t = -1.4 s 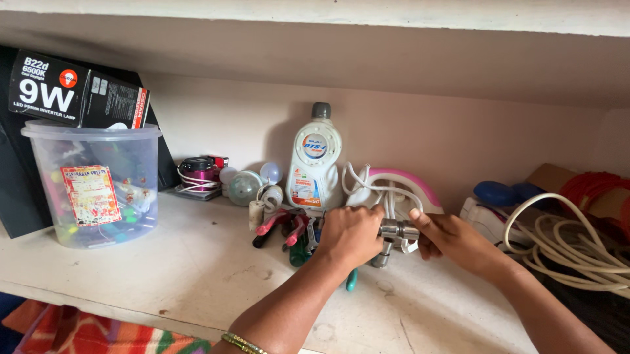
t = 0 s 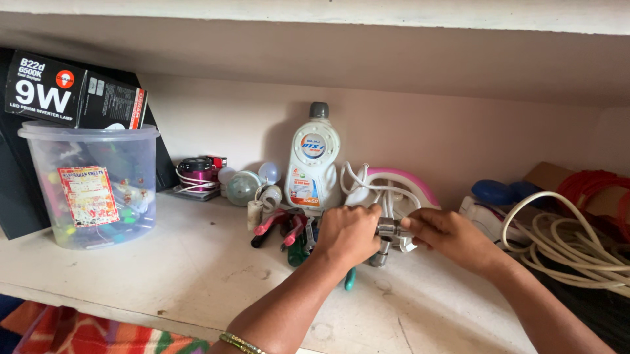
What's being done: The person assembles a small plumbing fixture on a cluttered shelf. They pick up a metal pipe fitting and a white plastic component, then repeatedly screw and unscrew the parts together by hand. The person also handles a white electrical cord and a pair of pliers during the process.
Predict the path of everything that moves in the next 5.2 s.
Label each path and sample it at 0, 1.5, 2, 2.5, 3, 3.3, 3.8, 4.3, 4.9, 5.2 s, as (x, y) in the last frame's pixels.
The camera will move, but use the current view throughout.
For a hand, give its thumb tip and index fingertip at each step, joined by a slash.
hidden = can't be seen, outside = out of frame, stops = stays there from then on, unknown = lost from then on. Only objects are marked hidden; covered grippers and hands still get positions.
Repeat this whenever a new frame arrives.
chrome pipe fitting body: (387, 227) (386, 229) (387, 228) (388, 229) (388, 230) (387, 231) (387, 231) (387, 228) (388, 233) (396, 240)
left hand: (371, 232)/(370, 222) (372, 233)/(372, 223) (373, 233)/(372, 225) (372, 234)/(373, 225) (371, 236)/(372, 227) (372, 236)/(373, 226) (373, 236)/(372, 228) (372, 235)/(372, 226) (373, 238)/(373, 229) (382, 248)/(379, 242)
right hand: (402, 223)/(411, 238) (406, 221)/(413, 238) (399, 230)/(407, 227) (398, 243)/(405, 219) (399, 243)/(406, 215) (403, 228)/(409, 238) (402, 238)/(403, 224) (403, 245)/(400, 219) (399, 247)/(406, 222) (420, 243)/(419, 235)

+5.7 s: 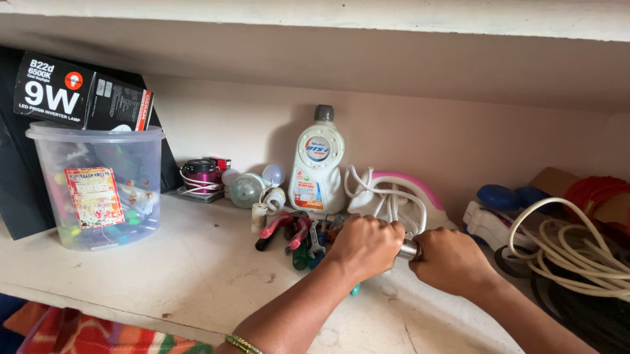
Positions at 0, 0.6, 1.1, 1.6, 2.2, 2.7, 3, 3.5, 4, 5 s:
chrome pipe fitting body: (406, 249) (383, 211) (375, 203) (369, 205) (367, 207) (371, 208) (365, 208) (371, 206) (374, 203) (377, 223)
short chrome nozzle connector: (383, 262) (383, 262) (393, 261) (403, 244) (411, 216) (420, 216) (425, 216) (407, 215) (419, 213) (410, 225)
left hand: (382, 245)/(385, 240) (396, 216)/(378, 220) (388, 212)/(372, 228) (383, 206)/(363, 205) (385, 207)/(367, 209) (390, 212)/(367, 198) (388, 213)/(366, 199) (386, 199)/(372, 200) (380, 192)/(369, 195) (380, 231)/(378, 217)
right hand: (420, 265)/(425, 260) (396, 256)/(394, 226) (393, 274)/(388, 250) (405, 255)/(400, 237) (421, 216)/(425, 214) (411, 229)/(409, 219) (423, 225)/(426, 210) (427, 213)/(418, 211) (416, 226)/(415, 210) (422, 211)/(413, 231)

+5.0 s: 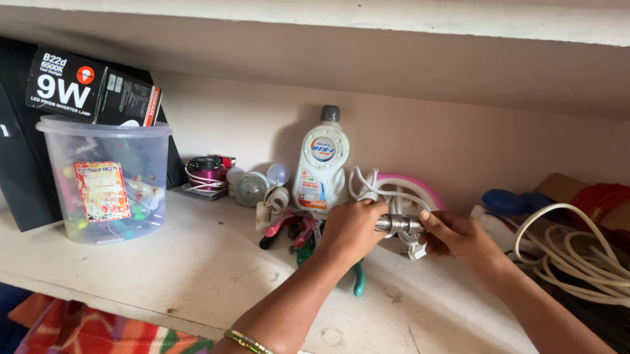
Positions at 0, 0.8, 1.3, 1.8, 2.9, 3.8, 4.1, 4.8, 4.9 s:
left hand: (385, 231)/(383, 217) (380, 234)/(375, 221) (381, 235)/(379, 225) (369, 223)/(372, 205) (377, 234)/(371, 224) stops
right hand: (427, 212)/(418, 232) (417, 232)/(416, 237) (416, 220)/(415, 233) (426, 215)/(421, 230) (422, 230)/(415, 217) (421, 230)/(415, 217) (422, 216)/(435, 250) (420, 225)/(412, 227) (423, 220)/(417, 235)

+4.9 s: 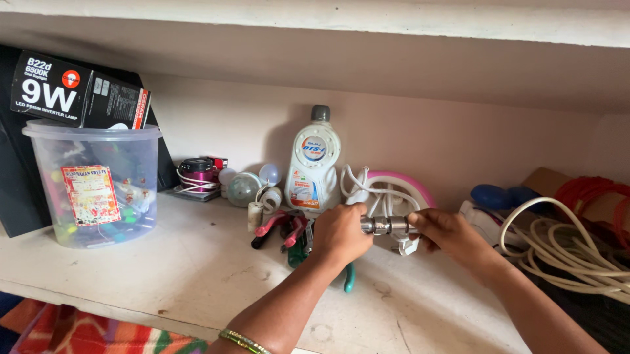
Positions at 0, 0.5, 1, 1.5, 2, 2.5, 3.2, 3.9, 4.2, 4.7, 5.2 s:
left hand: (367, 232)/(362, 222) (366, 232)/(364, 223) (366, 232)/(364, 220) (362, 232)/(362, 222) (370, 232)/(369, 216) (368, 231)/(363, 217) (367, 231)/(362, 219) (371, 234)/(369, 218) (369, 233)/(367, 219) (374, 233)/(372, 214) (369, 231)/(363, 217)
right hand: (413, 217)/(409, 232) (412, 215)/(405, 214) (415, 212)/(413, 227) (412, 229)/(408, 214) (420, 206)/(411, 221) (411, 222)/(404, 219) (410, 231)/(407, 215) (415, 204)/(411, 215) (405, 232)/(406, 209) (414, 203)/(415, 236) (410, 223)/(406, 226)

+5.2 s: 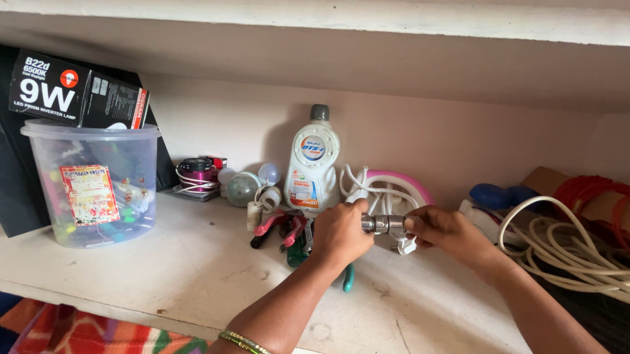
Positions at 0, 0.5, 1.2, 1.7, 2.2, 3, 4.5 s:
chrome pipe fitting body: (369, 224) (372, 224) (373, 226) (372, 224) (372, 226) (370, 226) (387, 238)
short chrome nozzle connector: (400, 225) (403, 226) (405, 228) (400, 225) (402, 228) (399, 228) (406, 240)
left hand: (369, 231)/(363, 217) (369, 231)/(366, 216) (373, 229)/(368, 215) (370, 231)/(365, 216) (370, 231)/(368, 217) (366, 235)/(365, 222) (375, 237)/(378, 229)
right hand: (410, 223)/(406, 226) (417, 207)/(412, 228) (414, 205)/(415, 228) (411, 219)/(404, 221) (410, 214)/(408, 229) (403, 229)/(410, 238) (415, 249)/(419, 249)

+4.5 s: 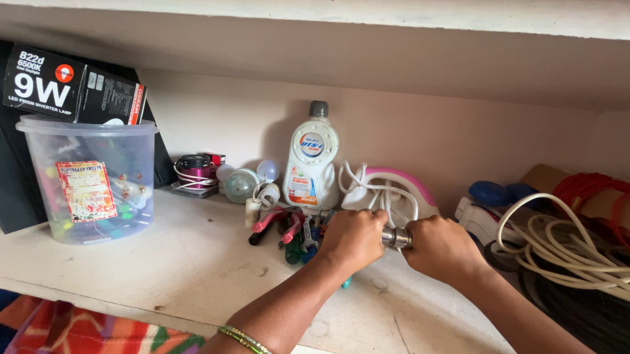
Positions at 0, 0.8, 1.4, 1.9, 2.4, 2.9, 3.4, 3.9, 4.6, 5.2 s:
chrome pipe fitting body: (386, 236) (388, 237) (386, 236) (388, 238) (385, 232) (373, 217) (376, 216) (377, 215) (379, 200) (380, 198)
short chrome nozzle connector: (405, 238) (408, 240) (404, 238) (405, 241) (409, 233) (400, 211) (400, 208) (408, 208) (415, 203) (411, 202)
left hand: (374, 234)/(377, 227) (377, 234)/(380, 229) (375, 241)/(377, 233) (373, 230)/(376, 231) (371, 224)/(371, 225) (359, 221)/(358, 216) (367, 221)/(370, 196) (373, 226)/(366, 208) (372, 205)/(377, 191) (374, 192)/(369, 188)
right hand: (414, 247)/(417, 246) (399, 253)/(406, 227) (403, 245)/(407, 232) (405, 247)/(414, 249) (394, 249)/(402, 218) (407, 220)/(403, 202) (415, 207)/(412, 201) (428, 200)/(420, 199) (442, 193)/(432, 198) (429, 199)/(419, 201)

